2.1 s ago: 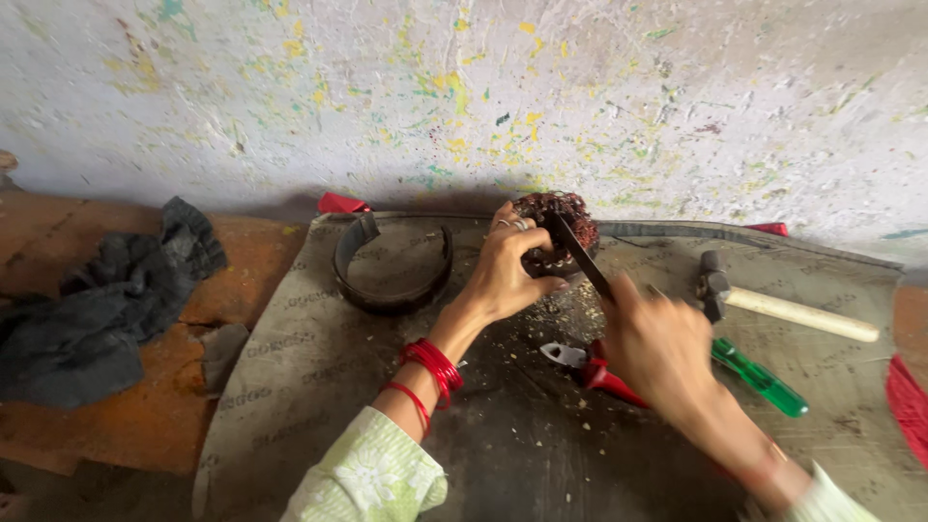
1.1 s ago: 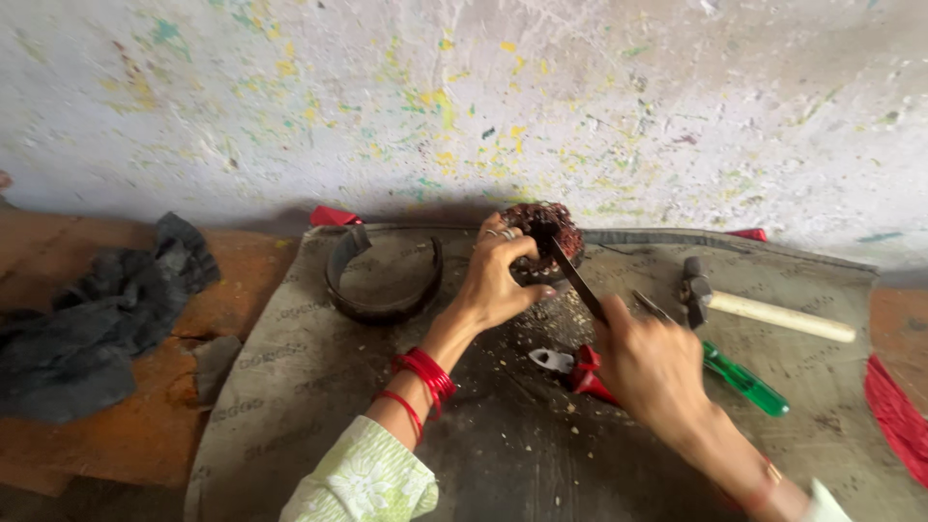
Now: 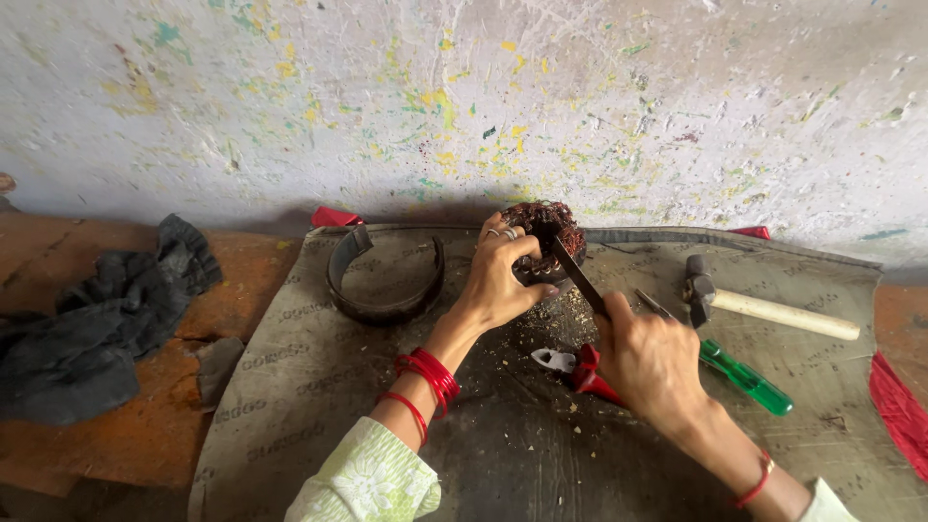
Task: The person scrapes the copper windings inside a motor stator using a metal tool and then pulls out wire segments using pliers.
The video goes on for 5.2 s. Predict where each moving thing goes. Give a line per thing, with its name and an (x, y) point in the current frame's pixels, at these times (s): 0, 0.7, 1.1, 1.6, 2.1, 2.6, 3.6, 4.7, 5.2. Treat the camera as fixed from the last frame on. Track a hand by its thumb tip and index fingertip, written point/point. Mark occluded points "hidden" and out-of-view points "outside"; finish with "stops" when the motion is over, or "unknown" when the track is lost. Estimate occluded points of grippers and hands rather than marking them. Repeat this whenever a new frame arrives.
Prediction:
flat metal file: (579, 277) (552, 243) (565, 258) (565, 254) (567, 262) (581, 278) (562, 249) (575, 272) (571, 264)
right hand: (598, 316)/(608, 310) (584, 282)/(589, 272) (590, 306)/(601, 296) (594, 293)/(597, 285) (603, 314)/(604, 293) (598, 317)/(611, 310) (592, 286)/(595, 281) (595, 310)/(608, 307) (590, 306)/(601, 300)

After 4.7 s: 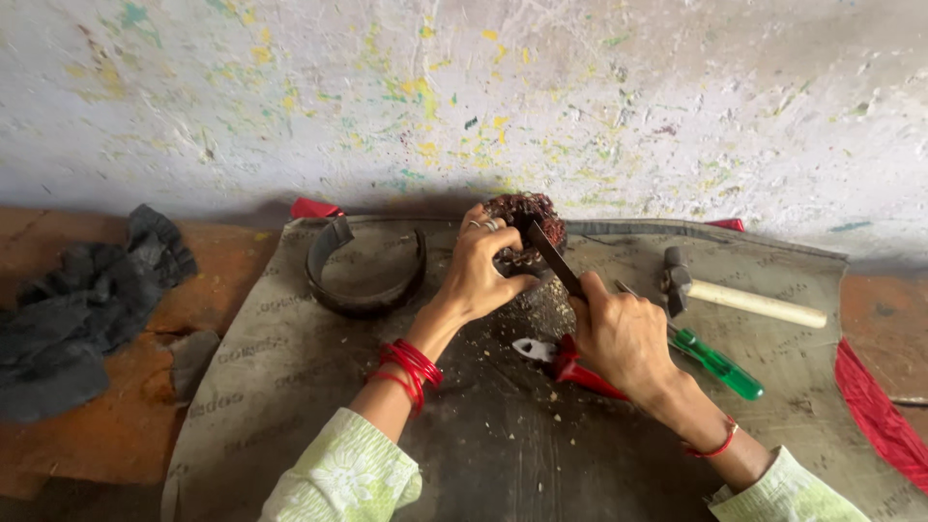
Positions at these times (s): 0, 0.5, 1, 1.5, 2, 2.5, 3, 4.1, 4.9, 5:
flat metal file: (557, 261) (553, 253) (552, 254) (547, 250) (565, 237) (567, 242) (546, 241) (549, 248) (544, 242) (559, 255)
right hand: (577, 298)/(590, 294) (573, 294)/(583, 288) (570, 293)/(583, 291) (568, 291)/(579, 285) (576, 271)/(572, 275) (586, 286)/(585, 267) (567, 272)/(567, 258) (574, 284)/(572, 269) (564, 275)/(561, 261) (578, 289)/(573, 272)

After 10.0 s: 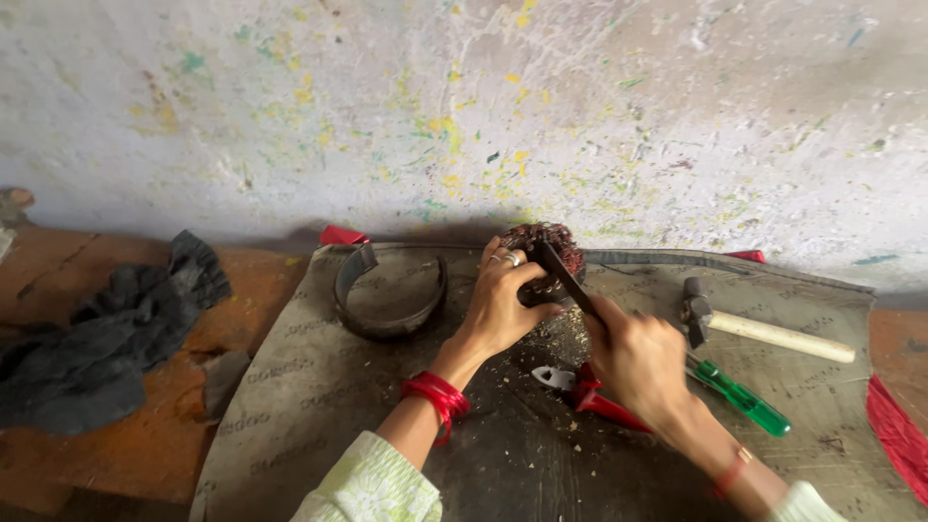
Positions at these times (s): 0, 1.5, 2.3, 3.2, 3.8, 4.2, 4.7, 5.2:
motor stator with copper windings: (541, 262) (539, 261) (541, 259) (545, 263) (544, 262) (547, 265) (537, 272) (560, 287)
flat metal file: (570, 283) (563, 286) (550, 254) (640, 272) (590, 274) (641, 293) (653, 321) (653, 321)
left hand: (561, 310)/(548, 277) (561, 310)/(549, 279) (559, 304)/(548, 280) (559, 317)/(545, 270) (562, 316)/(549, 274) (571, 320)/(538, 284) (522, 240)/(517, 246) (546, 239)/(550, 259)
right hand: (591, 316)/(592, 307) (597, 329)/(597, 319) (569, 284)/(572, 273) (655, 321)/(648, 309) (602, 310)/(599, 299) (649, 293)/(665, 292) (646, 296)/(644, 274) (590, 290)/(605, 240)

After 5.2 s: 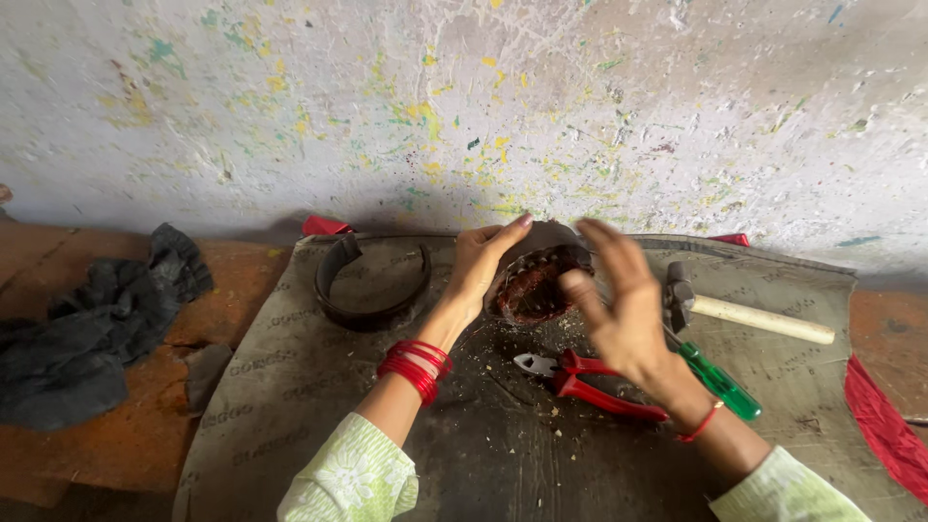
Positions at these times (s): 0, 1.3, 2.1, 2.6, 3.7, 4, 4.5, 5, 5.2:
left hand: (525, 225)/(530, 245) (495, 219)/(499, 253) (519, 236)/(521, 216) (524, 248)/(526, 218) (524, 256)/(528, 231) (554, 291)/(551, 263) (552, 286)/(546, 275) (549, 265)/(521, 225) (543, 265)/(522, 227)
right hand: (564, 274)/(580, 225) (607, 246)/(587, 248) (571, 253)/(573, 231) (549, 302)/(544, 262) (553, 298)/(576, 242) (563, 296)/(570, 262) (576, 300)/(574, 292) (570, 285)/(573, 275) (571, 286)/(572, 276)

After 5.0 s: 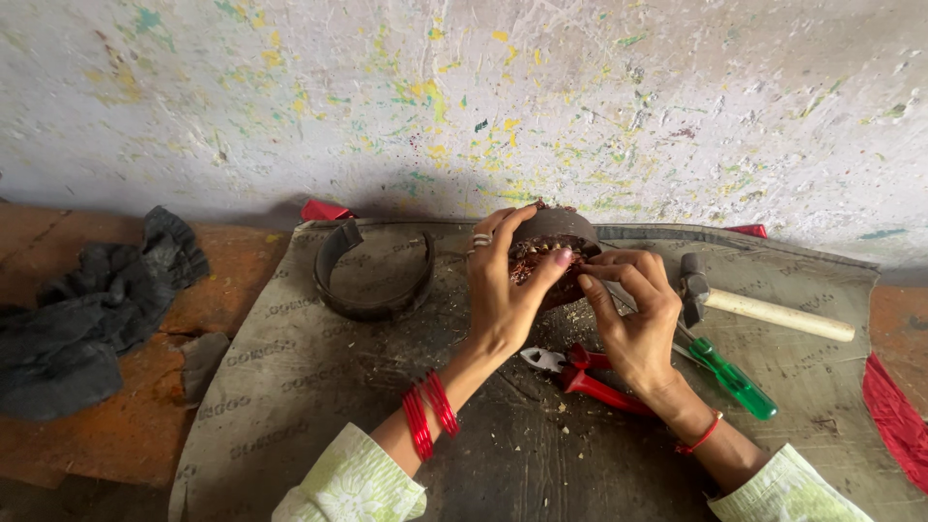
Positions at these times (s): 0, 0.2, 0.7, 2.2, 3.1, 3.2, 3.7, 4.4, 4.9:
motor stator with copper windings: (552, 255) (551, 256) (560, 256) (559, 256) (557, 257) (564, 255) stops
left hand: (562, 259)/(532, 214) (556, 258)/(532, 216) (554, 273)/(562, 250) (541, 275)/(543, 254) (540, 283)/(528, 254) (545, 281)/(531, 256) (557, 276)/(543, 234) (563, 260)/(575, 221) (555, 283)/(522, 206)
right hand: (583, 280)/(587, 269) (584, 280)/(586, 270) (610, 271)/(606, 259) (583, 280)/(581, 262) (562, 268)/(564, 249) (578, 254)/(581, 241) (591, 267)/(602, 233) (580, 266)/(597, 220) (599, 262)/(605, 238)

